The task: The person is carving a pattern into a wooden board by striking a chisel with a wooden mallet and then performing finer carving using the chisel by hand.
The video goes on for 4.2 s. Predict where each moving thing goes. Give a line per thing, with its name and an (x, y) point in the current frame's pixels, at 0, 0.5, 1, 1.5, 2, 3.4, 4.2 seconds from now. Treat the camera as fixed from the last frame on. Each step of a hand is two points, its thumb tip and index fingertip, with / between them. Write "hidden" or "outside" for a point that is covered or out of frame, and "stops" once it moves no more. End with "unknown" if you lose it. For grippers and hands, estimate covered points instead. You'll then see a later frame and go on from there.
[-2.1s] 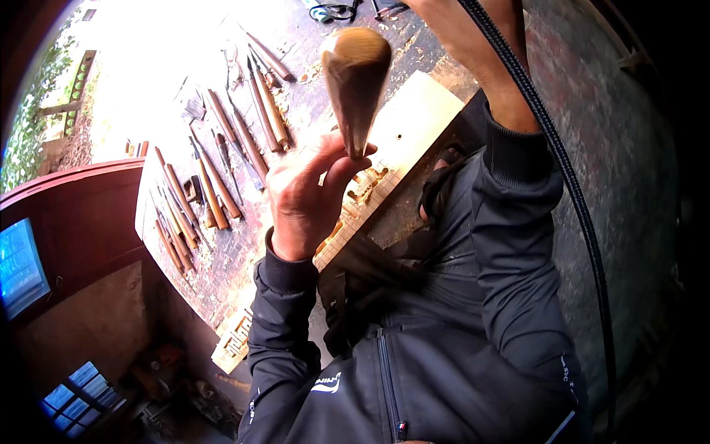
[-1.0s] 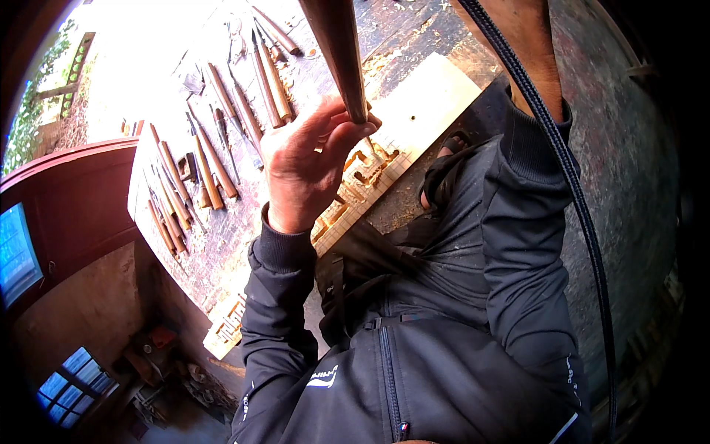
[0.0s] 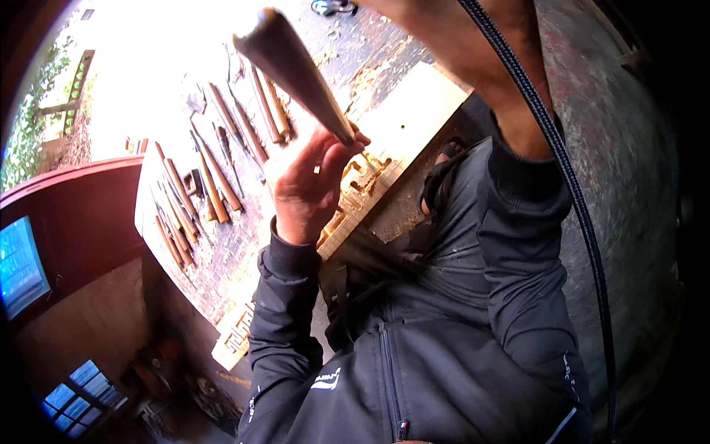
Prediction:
wooden-handled flat chisel: (313, 94) (312, 105) (320, 108) (299, 127) (295, 141) (285, 141) (293, 120)
wooden mallet: hidden outside outside (399, 6) (369, 52) outside hidden
left hand: (348, 156)/(350, 128) (335, 140)/(345, 129) (344, 136)/(349, 130) (332, 142)/(334, 135) (328, 148)/(332, 143) (352, 153)/(347, 140) (350, 149)/(350, 135)

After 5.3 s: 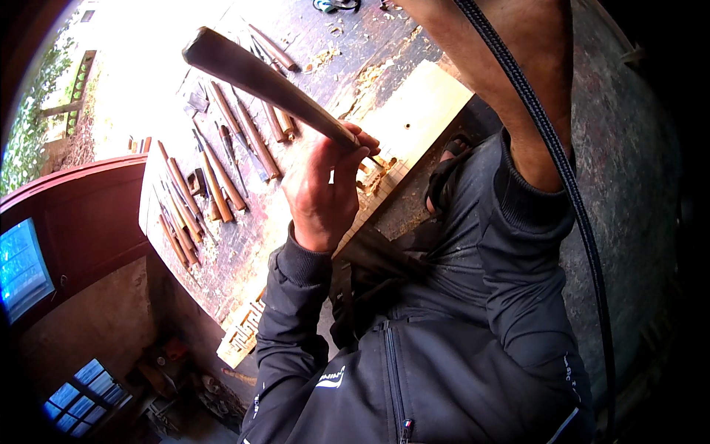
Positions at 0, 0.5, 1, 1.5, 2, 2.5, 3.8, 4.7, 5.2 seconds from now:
wooden-handled flat chisel: (300, 105) (313, 97) (340, 107) (326, 117) (320, 159) (256, 194) (257, 200) (279, 187) (236, 225)
wooden mallet: hidden hidden outside hidden (483, 70) (447, 120) (451, 121) (448, 120) (454, 120)
left hand: (358, 145)/(358, 134) (354, 139)/(359, 134) (366, 141)/(373, 134) (360, 144)/(363, 135) (352, 148)/(356, 147) (319, 169)/(276, 149) (316, 201)/(287, 178) (359, 164)/(352, 146) (284, 212)/(268, 204)

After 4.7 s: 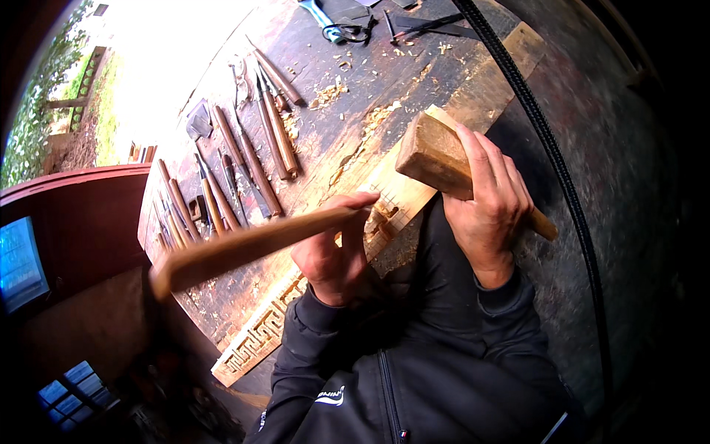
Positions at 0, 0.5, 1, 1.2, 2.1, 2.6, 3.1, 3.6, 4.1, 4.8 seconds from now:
wooden-handled flat chisel: (283, 233) (239, 263) (251, 243) (308, 213) (410, 256) (283, 282) (397, 276) (480, 307) (437, 304) (454, 269)
wooden mallet: (453, 169) (462, 169) (467, 165) (467, 164) (465, 164) (462, 166) (461, 165) (472, 168) (443, 135) (455, 86)
left hand: (363, 212)/(356, 197) (287, 254)/(271, 245) (288, 250)/(284, 236) (364, 259)/(358, 241) (416, 279)/(421, 273) (336, 252)/(313, 235) (378, 241)/(369, 229) (482, 304)/(502, 292) (435, 301)/(452, 284) (460, 285)/(465, 258)
right hand: (457, 170)/(463, 124) (462, 168)/(464, 125) (459, 166)/(464, 120) (457, 166)/(463, 122) (453, 163)/(464, 123) (459, 165)/(464, 124) (455, 164)/(461, 124) (460, 167)/(465, 128) (419, 149)/(438, 86) (460, 108)/(455, 77)

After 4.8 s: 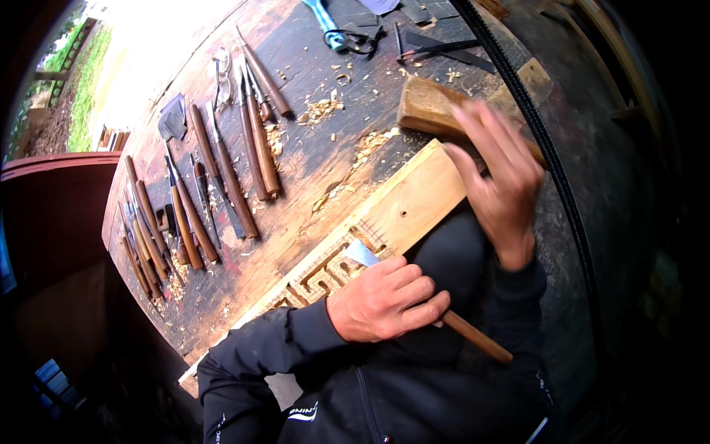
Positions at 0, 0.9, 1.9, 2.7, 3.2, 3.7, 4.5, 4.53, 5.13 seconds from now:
wooden-handled flat chisel: (433, 305) (425, 318) (433, 322) (442, 307) (430, 326) (432, 343) (423, 352) (429, 350) (404, 337)
left hand: (438, 320)/(446, 296) (433, 336)/(435, 307) (422, 315)/(438, 294) (422, 304)/(436, 278) (422, 316)/(431, 302) (422, 331)/(442, 313) (397, 315)/(398, 298) (399, 311)/(399, 296) (395, 295)/(392, 276)
right hand: (457, 143)/(459, 111) (454, 351)/(442, 318) (467, 367)/(451, 322) (465, 331)/(442, 293) (480, 343)/(450, 312) (451, 374)/(449, 349) (426, 397)/(438, 369) (428, 414)/(439, 380) outside/(433, 410)

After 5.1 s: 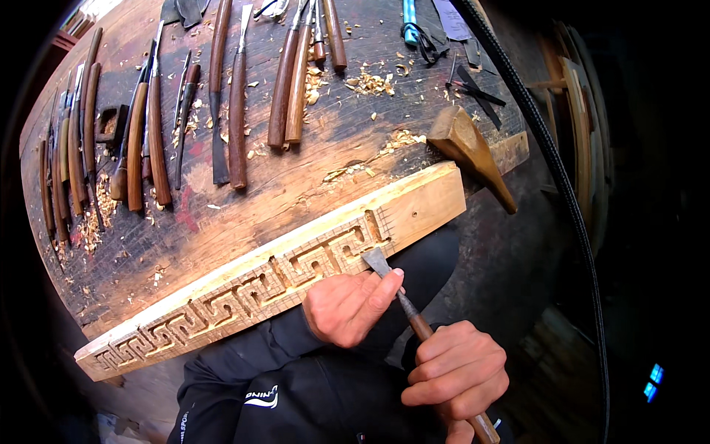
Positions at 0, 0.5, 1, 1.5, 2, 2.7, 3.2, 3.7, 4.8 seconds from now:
wooden-handled flat chisel: (422, 327) (420, 324) (431, 308) (428, 293) (432, 341) (431, 326) (433, 307) (431, 339) (443, 313)
left hand: (382, 288)/(397, 269) (375, 285)/(396, 264) (379, 286)/(398, 257) (382, 284)/(392, 254) (375, 298)/(400, 278) (374, 281)/(395, 260) (377, 274)/(391, 251) (382, 293)/(398, 278) (385, 279)/(398, 260)
right hand: outside/(454, 389) outside/(444, 397) outside/(468, 382) (475, 362)/(465, 346) outside/(449, 407) (496, 442)/(454, 393) (510, 400)/(467, 368) (486, 442)/(449, 400) (536, 386)/(481, 370)

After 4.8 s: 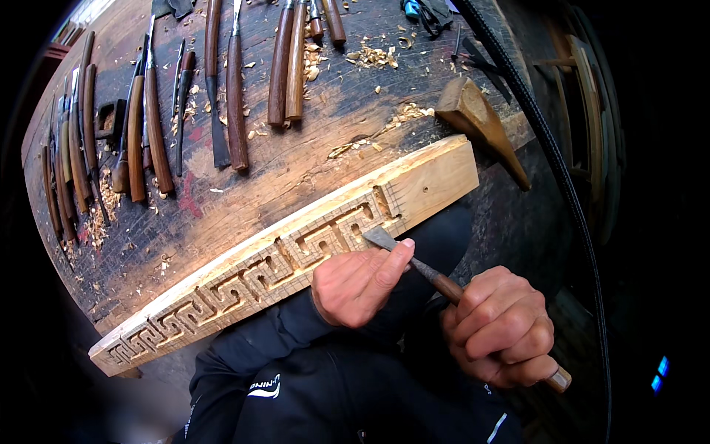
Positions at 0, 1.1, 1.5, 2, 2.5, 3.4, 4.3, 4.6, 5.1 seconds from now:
wooden-handled flat chisel: (455, 293) (429, 299) (451, 337) (448, 336) (452, 353) (455, 294) (447, 280) (477, 267) (468, 274)
left hand: (395, 259)/(407, 238) (386, 268)/(402, 240) (409, 303)/(429, 282) (385, 301)/(412, 279) (387, 301)/(416, 283) (400, 279)/(421, 244) (401, 270)/(413, 234) (410, 271)/(425, 240) (410, 274)/(420, 246)
right hand: (551, 374)/(495, 355) (457, 420)/(446, 363) outside/(467, 410) (501, 440)/(468, 392) outside/(460, 403) (549, 392)/(484, 360) (516, 350)/(473, 335) (608, 365)/(533, 328) (602, 356)/(513, 333)

